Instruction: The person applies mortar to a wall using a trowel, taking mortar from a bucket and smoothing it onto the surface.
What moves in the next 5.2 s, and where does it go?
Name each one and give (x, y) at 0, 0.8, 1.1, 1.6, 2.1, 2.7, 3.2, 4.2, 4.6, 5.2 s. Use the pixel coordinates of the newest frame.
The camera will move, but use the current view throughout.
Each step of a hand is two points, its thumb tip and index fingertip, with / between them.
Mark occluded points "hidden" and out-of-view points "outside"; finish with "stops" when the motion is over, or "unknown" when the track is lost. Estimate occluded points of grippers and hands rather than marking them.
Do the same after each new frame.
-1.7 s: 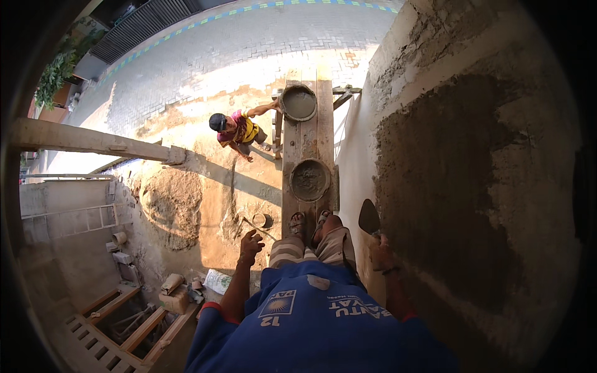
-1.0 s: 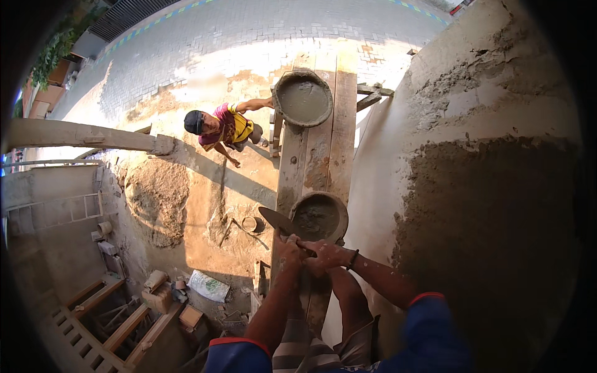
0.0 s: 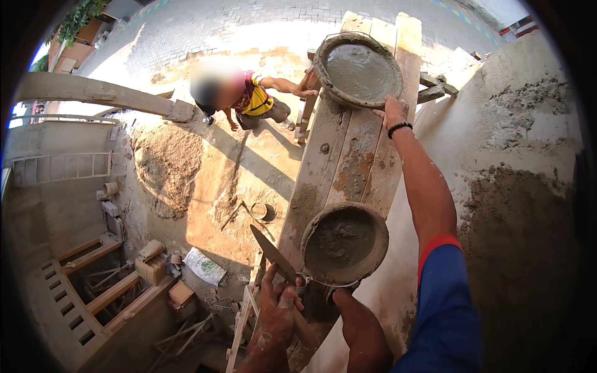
metal trowel with wooden handle: (278, 259) (291, 274) (304, 279) (318, 315) (375, 304) (345, 231) (375, 237) (374, 256) (406, 222) (395, 249)
bucket partly filled with thick mortar: (344, 244) (344, 244) (344, 244) (344, 244) (344, 244) (336, 244) (345, 251) (333, 248) (335, 256) (335, 269)
bucket full of wet mortar: (358, 71) (403, 136) (439, 162) stops
left hand: (293, 287)/(275, 268) (300, 305)/(287, 281) (309, 309)/(299, 285) (327, 329)/(310, 309) (296, 297)/(281, 279) (311, 220)/(309, 208) (318, 228)/(310, 226) (294, 219)/(298, 218) (310, 231)/(303, 223) (295, 261)/(300, 252)
right hand: (388, 94)/(389, 98) (411, 171)/(411, 174) (413, 200)/(416, 202) (322, 365)/(331, 350) (369, 339)/(380, 329) (358, 246)/(357, 236) (395, 261)/(395, 259) (348, 296)/(355, 287) (382, 265)/(385, 256) (367, 275)/(378, 269)

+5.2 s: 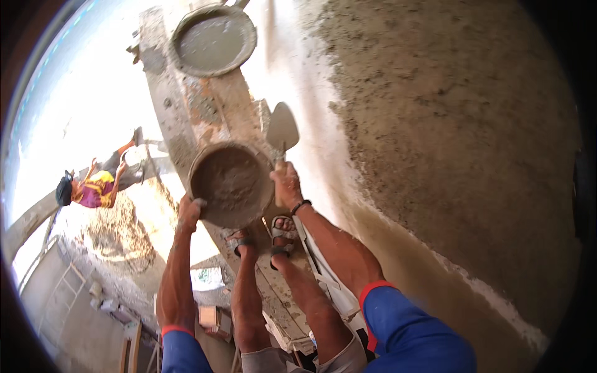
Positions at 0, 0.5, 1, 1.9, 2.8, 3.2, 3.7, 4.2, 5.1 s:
metal trowel with wooden handle: (282, 133) (377, 201) (523, 340) outside hidden hidden outside hidden outside
bucket partly filled with thick mortar: (231, 185) (303, 310) outside outside outside hidden outside hidden hidden
left hand: (203, 202)/(205, 194) (261, 343)/(260, 324) outside outside outside unknown
right hand: (270, 172)/(284, 161) (383, 275)/(388, 253) (514, 339)/(519, 337) outside unknown

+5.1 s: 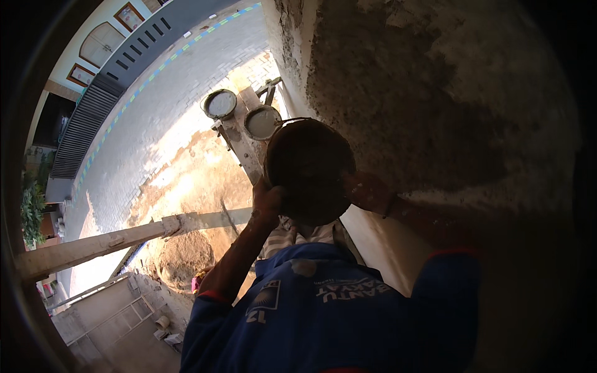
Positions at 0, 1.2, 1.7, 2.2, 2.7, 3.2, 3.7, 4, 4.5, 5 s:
metal trowel with wooden handle: (326, 177) (405, 12) (329, 133) (300, 183) (285, 152) (365, 8) (327, 128) (335, 167) (325, 186) (330, 158)
bucket partly filled with thick mortar: (310, 172) (275, 180) (291, 170) (296, 168) (277, 166) (265, 171) (286, 169) (307, 157) (313, 166) (307, 162)
left hand: (281, 192)/(279, 173) (258, 202)/(255, 184) (265, 192)/(262, 170) (270, 191)/(267, 173) (256, 190)/(254, 173) (241, 200)/(236, 182) (262, 189)/(261, 169) (276, 176)/(275, 154) (282, 182)/(279, 161) (279, 182)/(276, 162)
right hand: (358, 174)/(344, 170) (438, 45)/(444, 39) (368, 159)/(361, 130) (333, 200)/(322, 198) (333, 174)/(326, 157) (388, 22)/(389, 15) (375, 148)/(371, 121) (357, 182)/(352, 172) (352, 203)/(346, 195) (372, 189)/(368, 173)

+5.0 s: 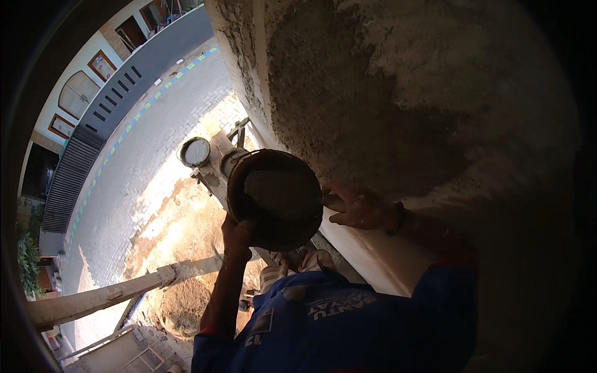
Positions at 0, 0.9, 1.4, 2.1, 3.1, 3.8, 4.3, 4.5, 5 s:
metal trowel with wooden handle: (289, 195) (369, 151) (321, 211) (295, 195) (348, 184) (291, 222) (274, 198) (243, 168) outside
bucket partly filled with thick mortar: (274, 200) (284, 209) (293, 196) (281, 199) (278, 207) (275, 201) (262, 199) (245, 202) (251, 207)
left hand: (251, 222)/(246, 205) (260, 229)/(258, 209) (268, 213)/(264, 192) (259, 218)/(256, 200) (253, 225)/(253, 202) (253, 221)/(247, 198) (241, 226)/(237, 205) (233, 226)/(226, 206) (233, 232)/(227, 212)
right hand: (333, 215)/(327, 201) (395, 155)/(384, 141) (334, 222)/(328, 212) (332, 218)/(329, 205) (380, 198)/(380, 167) (312, 233)/(307, 225) (314, 207)/(312, 200) (303, 192)/(302, 163) (420, 16)/(431, 8)

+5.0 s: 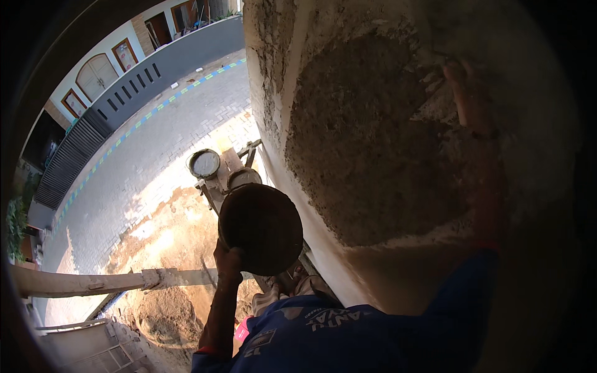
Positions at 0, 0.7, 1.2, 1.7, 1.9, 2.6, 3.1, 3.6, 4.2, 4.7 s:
metal trowel with wooden handle: (429, 47) (289, 219) (292, 202) (273, 233) (264, 219) (231, 99) (340, 22) (326, 94) (369, 43) (239, 39)
bucket partly filled with thick mortar: (260, 229) (269, 221) (265, 223) (260, 217) (260, 215) (226, 214) (232, 231) (241, 241) (232, 255) (226, 262)
left hand: (241, 251)/(236, 231) (246, 243)/(240, 221) (242, 244)/(237, 222) (241, 239)/(234, 218) (238, 240)/(231, 221) (211, 240)/(201, 224) (219, 255)/(210, 239) (228, 264)/(219, 249) (221, 277)/(212, 264) (217, 283)/(209, 270)
right hand: (440, 73)/(448, 64) (302, 233)/(293, 216) (324, 223)/(315, 206) (295, 248)/(292, 240) (297, 237)/(291, 233) (297, 116)/(298, 107) (370, 46)/(378, 36) (340, 113)/(341, 108) (386, 63)/(392, 53) (347, 57)/(333, 28)

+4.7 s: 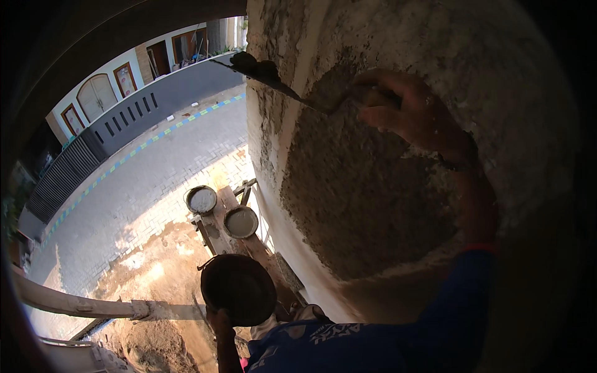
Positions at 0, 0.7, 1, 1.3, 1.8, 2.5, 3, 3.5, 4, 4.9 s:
metal trowel with wooden handle: (285, 90) (322, 220) (317, 251) (335, 270) (337, 283) (364, 258) (370, 260) (373, 262) (388, 278) (352, 298)
bucket partly filled with thick mortar: (238, 290) (256, 282) (287, 269) (320, 265) (341, 274) (314, 269) (312, 271) (360, 272) (362, 279) (357, 280)
left hand: (227, 310)/(220, 297) (240, 301)/(234, 284) (263, 288)/(258, 266) (296, 279)/(292, 253) (320, 287)/(313, 266) (289, 284)/(280, 267) (290, 287)/(286, 269) (335, 282)/(337, 257) (337, 288)/(339, 263) (333, 287)/(332, 268)
right hand: (370, 115)/(360, 88) (362, 230)/(361, 214) (337, 262)/(339, 258) (353, 281)/(350, 274) (360, 294)/(350, 285) (420, 274)/(413, 248) (463, 224)/(460, 209) (379, 284)/(371, 269) (403, 295)/(401, 282) (362, 313)/(360, 307)

